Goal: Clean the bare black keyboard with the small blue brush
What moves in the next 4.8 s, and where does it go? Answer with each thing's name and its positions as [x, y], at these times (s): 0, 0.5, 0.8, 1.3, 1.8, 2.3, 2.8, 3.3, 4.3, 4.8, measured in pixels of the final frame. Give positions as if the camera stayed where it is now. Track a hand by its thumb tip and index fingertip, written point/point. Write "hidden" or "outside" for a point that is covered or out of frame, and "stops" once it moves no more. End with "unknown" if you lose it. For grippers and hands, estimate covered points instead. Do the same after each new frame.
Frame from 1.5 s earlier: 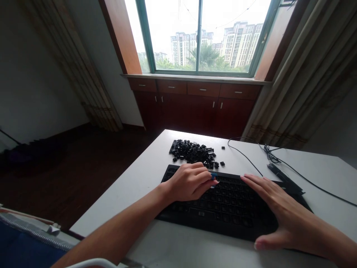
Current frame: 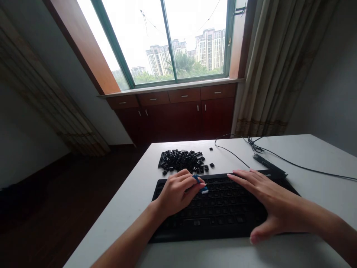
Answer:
small blue brush with white bristles: [200, 184] [201, 188] [201, 183] [202, 189] [205, 193] [204, 192] [206, 196] [206, 194] stops
left hand: [202, 187]/[205, 187] [202, 189]/[204, 189] [201, 186]/[201, 188] [203, 190]/[200, 194] [206, 195]/[202, 197] [206, 195]/[204, 196] [208, 199]/[208, 198] [207, 197]/[205, 198] stops

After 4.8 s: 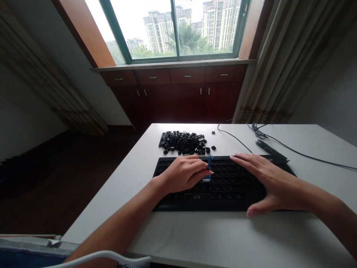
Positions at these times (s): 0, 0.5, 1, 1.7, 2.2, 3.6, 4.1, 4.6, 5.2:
small blue brush with white bristles: [208, 170] [209, 170] [209, 167] [210, 168] [207, 166] [210, 169] [209, 169] [210, 167] [208, 159]
left hand: [210, 174]/[207, 175] [212, 174]/[207, 176] [213, 172]/[204, 177] [213, 175]/[203, 180] [212, 171]/[204, 176] [212, 174]/[208, 176] [211, 173]/[208, 175] [211, 172]/[208, 171] [208, 165]/[209, 163]

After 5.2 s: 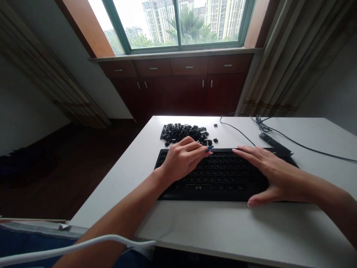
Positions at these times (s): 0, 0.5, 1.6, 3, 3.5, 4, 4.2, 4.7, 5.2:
small blue brush with white bristles: [209, 150] [210, 156] [211, 163] [208, 156] [209, 157] [205, 152] [207, 153] [210, 159] [206, 156]
left hand: [209, 155]/[209, 154] [213, 161]/[207, 165] [215, 167]/[214, 168] [206, 157]/[210, 154] [209, 159]/[213, 157] [211, 157]/[209, 160] [212, 158]/[209, 162] [215, 167]/[215, 170] [211, 162]/[213, 161]

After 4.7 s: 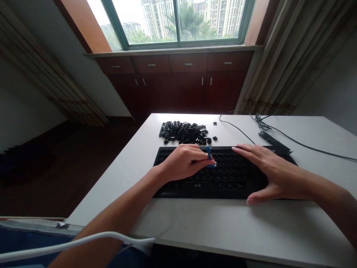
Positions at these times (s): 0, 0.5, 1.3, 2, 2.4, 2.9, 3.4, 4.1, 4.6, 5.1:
small blue brush with white bristles: [210, 157] [206, 154] [217, 168] [220, 170] [219, 172] [220, 173] [217, 167] [214, 159] [211, 157] [211, 161]
left hand: [215, 165]/[215, 168] [211, 160]/[213, 160] [221, 175]/[222, 178] [224, 178]/[224, 181] [224, 178]/[224, 182] [222, 179]/[223, 179] [218, 170]/[219, 171] [213, 162]/[219, 160] [209, 158]/[217, 155] [210, 161]/[220, 159]

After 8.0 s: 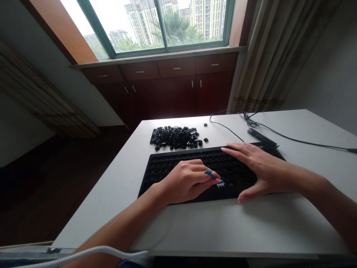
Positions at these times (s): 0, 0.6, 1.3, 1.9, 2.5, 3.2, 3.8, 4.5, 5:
small blue brush with white bristles: [215, 178] [211, 169] [203, 162] [211, 174] [214, 174] [238, 154] [239, 167] [240, 172] [233, 170]
left hand: [216, 183]/[220, 185] [210, 172]/[214, 172] [200, 163]/[208, 158] [206, 170]/[213, 164] [207, 174]/[215, 168] [181, 147]/[175, 151] [155, 147]/[148, 155] [158, 147]/[151, 159] [158, 147]/[152, 158]
right hand: [243, 200]/[222, 150] [242, 199]/[222, 150] [243, 199]/[222, 150] [226, 204]/[213, 194] [227, 187]/[218, 184] [245, 153]/[245, 146] [240, 164]/[236, 162] [239, 172]/[236, 174] [236, 170]/[225, 163]

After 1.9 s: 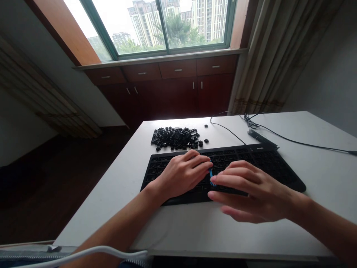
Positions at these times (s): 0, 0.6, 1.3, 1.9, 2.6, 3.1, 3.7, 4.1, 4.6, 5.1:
small blue brush with white bristles: [211, 174] [214, 175] [239, 155] [240, 168] [240, 174] [233, 171] [240, 148] [241, 139] [240, 148] [235, 157]
left hand: [207, 171]/[214, 165] [208, 175]/[216, 169] [182, 147]/[177, 151] [156, 147]/[150, 155] [159, 147]/[153, 158] stops
right hand: [227, 205]/[213, 195] [228, 187]/[218, 185] [246, 155]/[246, 147] [241, 165]/[237, 163] [239, 173]/[237, 175] [237, 171]/[226, 164] [244, 162]/[231, 152] [246, 162]/[235, 145] [243, 162]/[230, 154] [242, 163]/[239, 161]

